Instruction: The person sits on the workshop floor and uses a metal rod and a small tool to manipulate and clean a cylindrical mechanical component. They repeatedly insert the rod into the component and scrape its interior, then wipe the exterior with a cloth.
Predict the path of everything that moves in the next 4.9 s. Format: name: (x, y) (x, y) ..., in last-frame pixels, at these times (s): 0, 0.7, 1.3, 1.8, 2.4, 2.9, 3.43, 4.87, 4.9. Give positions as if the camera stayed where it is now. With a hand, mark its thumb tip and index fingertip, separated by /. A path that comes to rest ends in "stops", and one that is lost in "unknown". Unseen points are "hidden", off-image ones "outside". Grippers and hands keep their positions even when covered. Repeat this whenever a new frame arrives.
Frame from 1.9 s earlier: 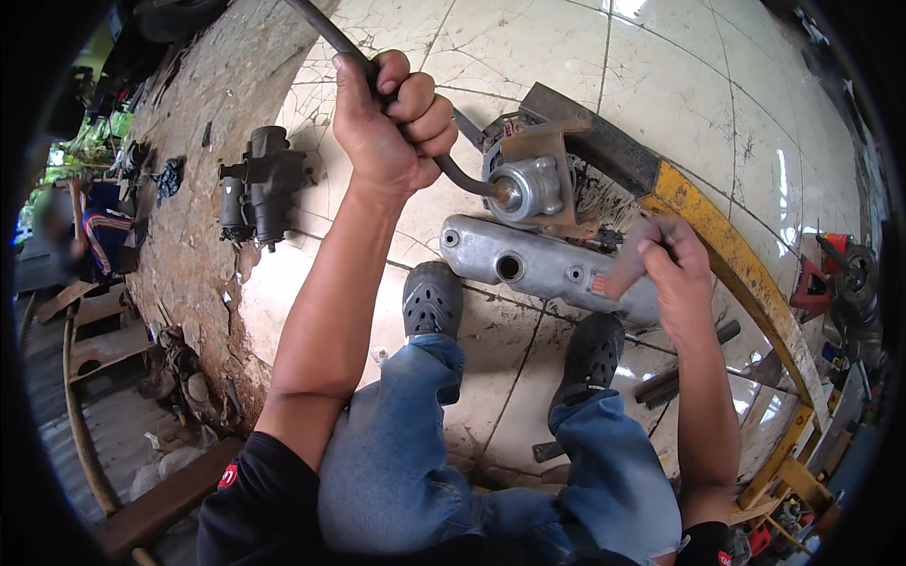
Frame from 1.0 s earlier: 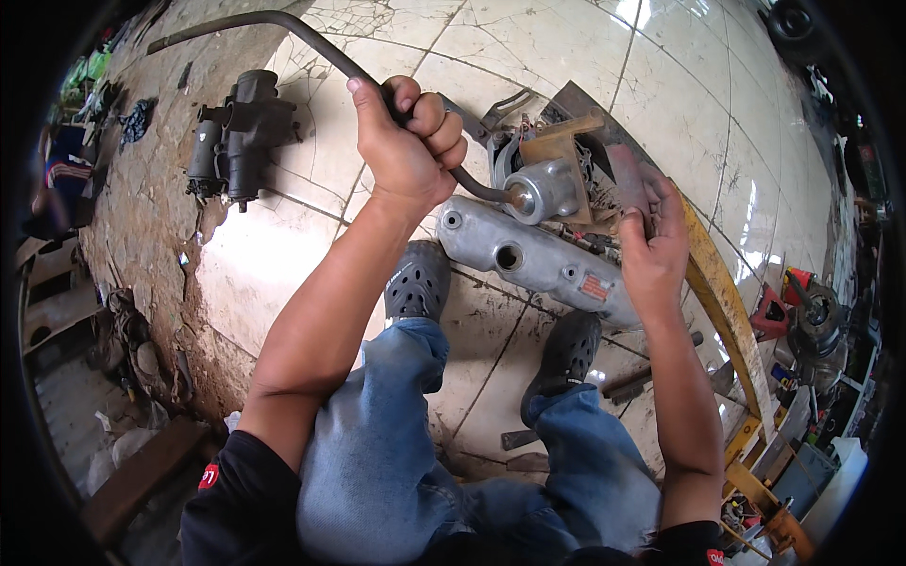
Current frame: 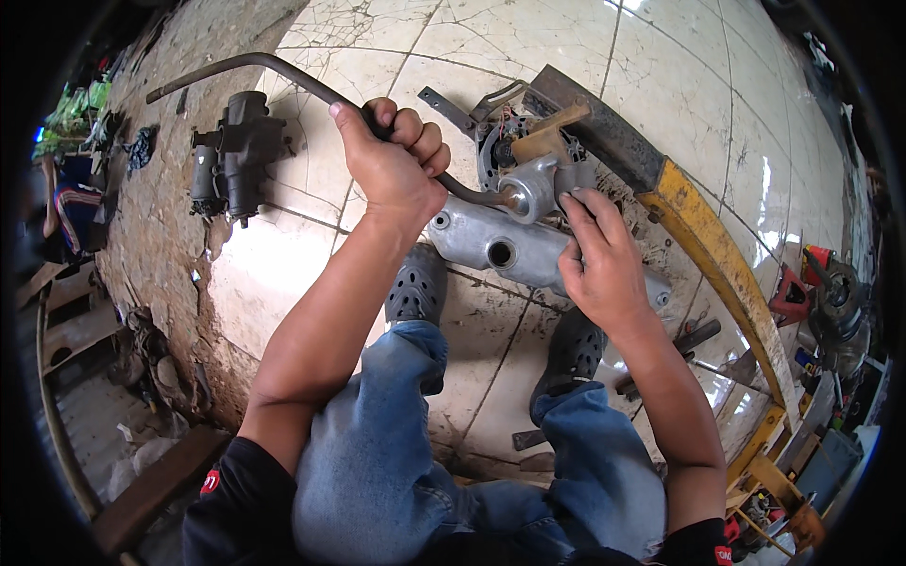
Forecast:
bent metal lever with cylindrical housing and bracket: (528, 192) (567, 207) (558, 207) (555, 205) (546, 201) (539, 202) (572, 234) (599, 278) (599, 278)
folded piece of sandpaper: (573, 181) (590, 208) (585, 207) (589, 205) (626, 213) (590, 224) (625, 250) (637, 271) (637, 272)
left hand: (336, 101)/(390, 118) (415, 68)/(473, 117) (386, 76)/(448, 118) (388, 78)/(445, 118) (353, 99)/(410, 128) (344, 112)/(399, 135) (377, 123)/(431, 158) (513, 298)/(517, 271) (511, 299)/(516, 271)
right hand: (579, 244)/(572, 200) (589, 259)/(587, 220) (589, 254)/(585, 219) (595, 257)/(584, 218) (629, 244)/(623, 213) (587, 236)/(591, 216) (622, 263)/(623, 245) (638, 299)/(639, 282) (638, 298)/(639, 281)

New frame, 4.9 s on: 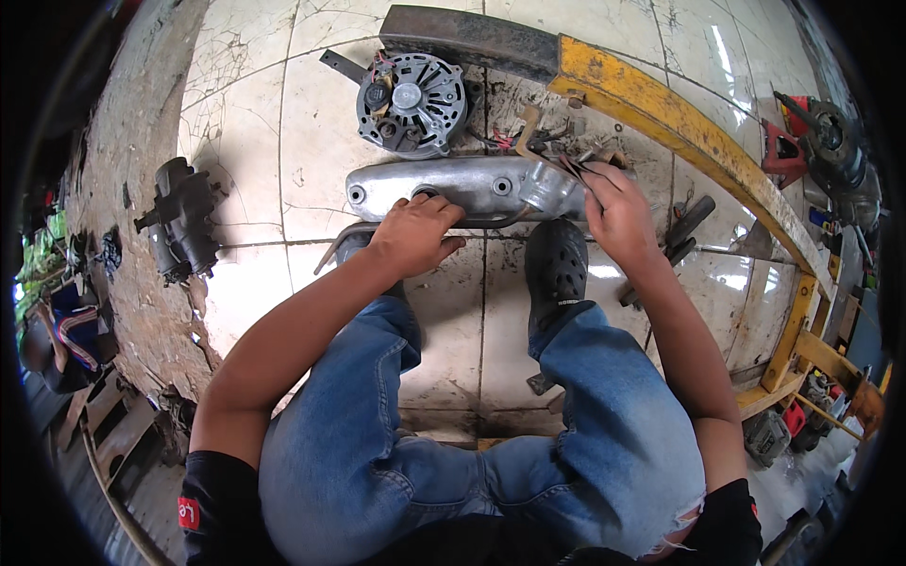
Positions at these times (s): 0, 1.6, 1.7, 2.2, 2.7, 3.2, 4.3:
bent metal lever with cylindrical housing and bracket: (545, 190) (548, 167) (549, 162) (543, 163) (527, 172) (538, 171) (527, 164)
folded piece of sandpaper: (580, 167) (524, 181) (535, 177) (516, 176) (543, 174) (523, 196) (549, 171)
left hand: (458, 244)/(455, 214) (479, 219)/(480, 161) (484, 222)/(484, 160) (483, 226)/(478, 161) (461, 227)/(475, 159) stops
right hand: (593, 195)/(586, 176) (579, 211)/(531, 182) (583, 212)/(537, 181) (562, 213)/(521, 182) (571, 218)/(538, 177) (564, 232)/(529, 199) (546, 220)/(554, 153)

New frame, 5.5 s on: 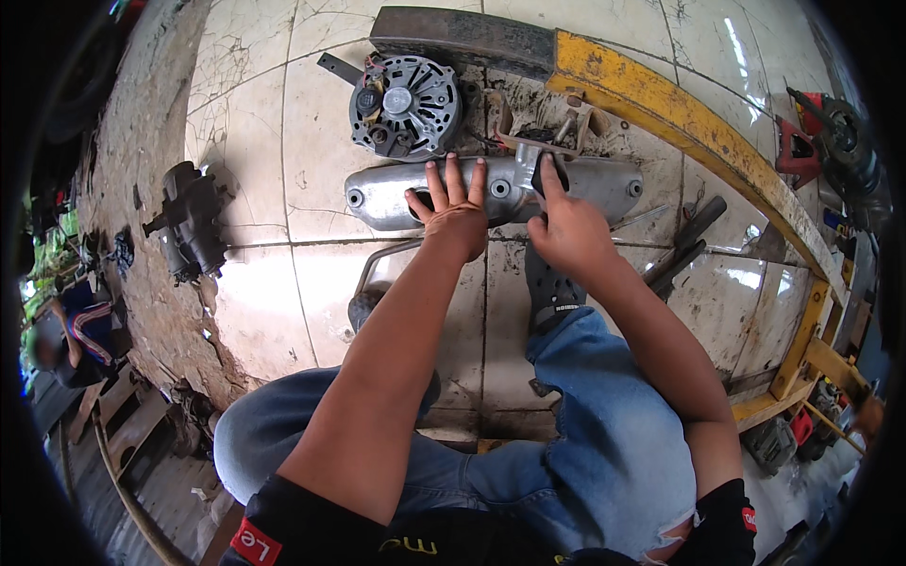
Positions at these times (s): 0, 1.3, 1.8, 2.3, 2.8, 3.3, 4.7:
bent metal lever with cylindrical housing and bracket: hidden (538, 170) (524, 170) (528, 170) (532, 171) hidden (520, 164)
folded piece of sandpaper: (546, 171) (526, 201) (540, 166) (552, 190) (574, 205) (548, 180) (534, 165)
right hand: (539, 226)/(552, 164) (547, 253)/(531, 202) (550, 203)/(543, 163) (555, 214)/(545, 177) (571, 238)/(567, 199) (547, 216)/(543, 171) (551, 200)/(535, 167)

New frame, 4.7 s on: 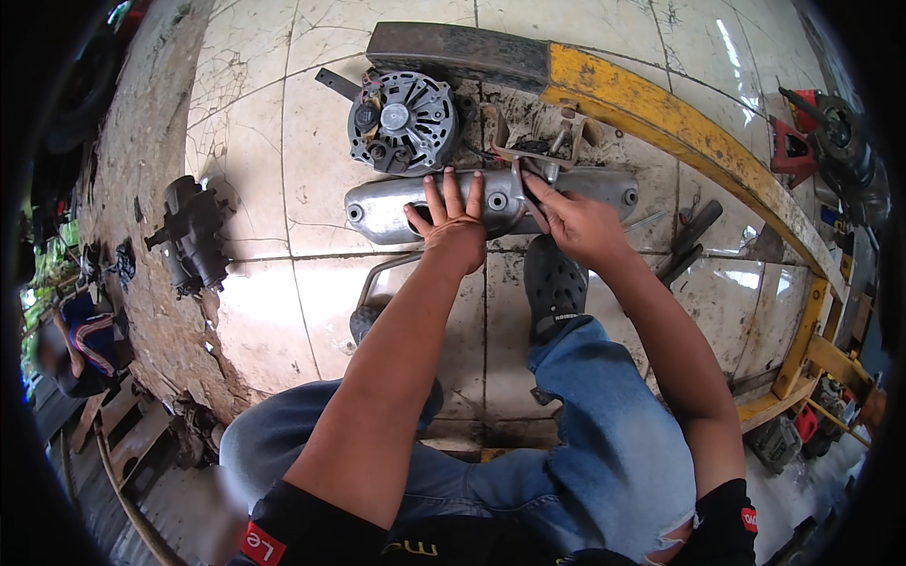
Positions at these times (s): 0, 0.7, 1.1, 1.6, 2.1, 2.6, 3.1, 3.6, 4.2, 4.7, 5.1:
bent metal lever with cylindrical housing and bracket: (518, 174) (527, 178) (529, 172) (535, 157) (542, 159) (524, 170) (540, 157) (536, 165) (531, 173) (542, 160) (540, 160)
folded piece of sandpaper: (532, 175) (547, 191) (550, 174) (518, 177) (522, 179) (527, 168) (521, 174) (526, 172) (510, 154) (505, 171) (503, 173)
left hand: (463, 246)/(472, 175) (456, 237)/(469, 176) (438, 230)/(464, 187) stops
right hand: (549, 210)/(533, 177) (561, 221)/(548, 186) (578, 200)/(544, 159) (540, 199)/(528, 162) (544, 201)/(531, 165) (545, 197)/(530, 155) (541, 198)/(527, 161) (547, 194)/(528, 164) (550, 176)/(526, 153) (519, 200)/(527, 168) (528, 206)/(528, 177)

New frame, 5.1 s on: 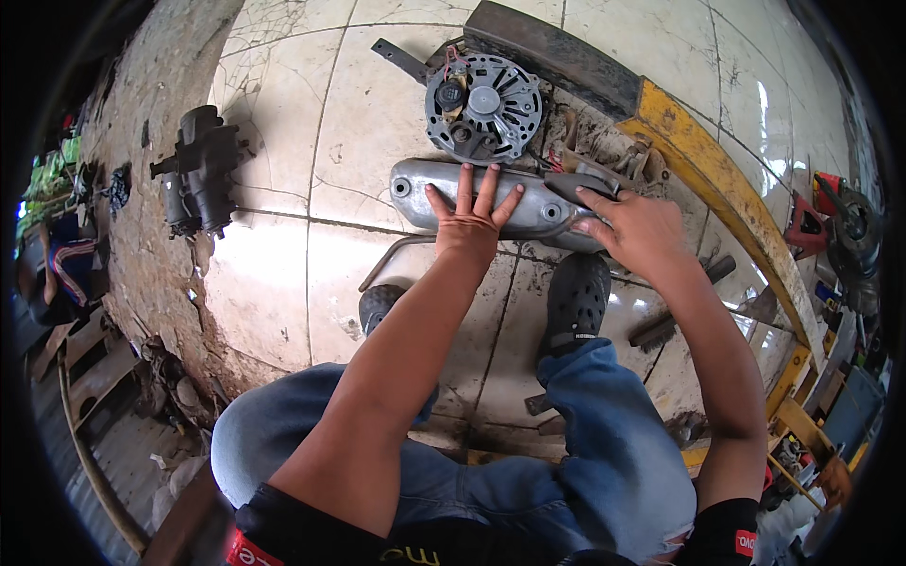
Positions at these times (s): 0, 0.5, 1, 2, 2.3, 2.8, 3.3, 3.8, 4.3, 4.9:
bent metal lever with cylindrical housing and bracket: (595, 180) (592, 179) (593, 178) (585, 172) (584, 175) (573, 176) (555, 170) (558, 174) (572, 181) (568, 175)
folded piece of sandpaper: (569, 185) (566, 185) (568, 182) (580, 177) (576, 174) (575, 173) (573, 181) (594, 196) (574, 191) (554, 183)
right hand: (587, 224)/(590, 195) (579, 225)/(579, 193) (586, 230)/(583, 190) (585, 230)/(592, 186) (576, 229)/(586, 183) (573, 222)/(588, 177) (553, 221)/(596, 181) (558, 228)/(594, 183) (573, 238)/(591, 189) (565, 231)/(568, 183)

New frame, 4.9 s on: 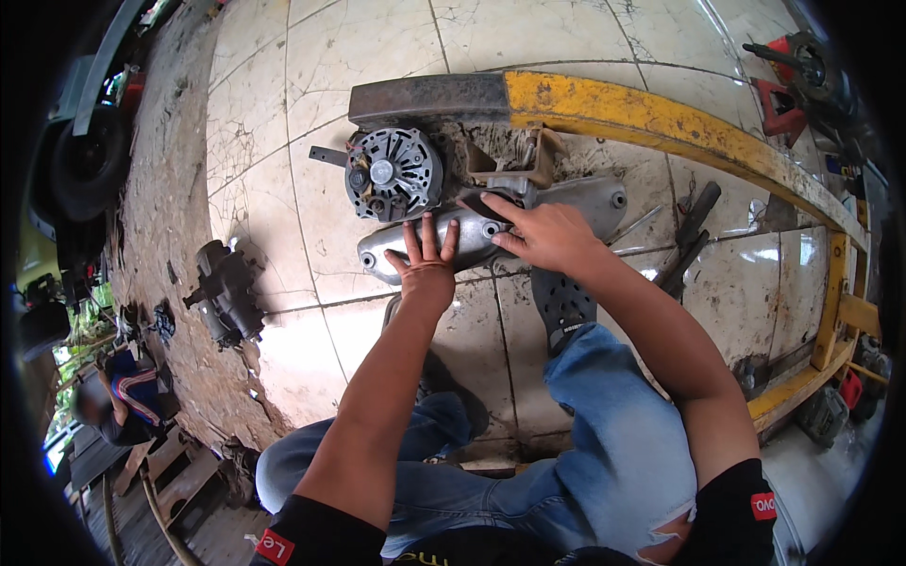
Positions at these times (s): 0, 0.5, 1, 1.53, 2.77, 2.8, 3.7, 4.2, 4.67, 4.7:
folded piece of sandpaper: (478, 205) (487, 227) (480, 191) (565, 219) (546, 195) (546, 195) (541, 223) (544, 219) (547, 230) (548, 230)
right hand: (507, 242)/(493, 199) (510, 259)/(497, 223) (508, 231)/(498, 192) (568, 240)/(565, 224) (542, 204)/(539, 199) (544, 203)/(541, 198) (540, 195)/(537, 197) (536, 195)/(536, 197) (536, 206)/(537, 202) (536, 206)/(537, 203)

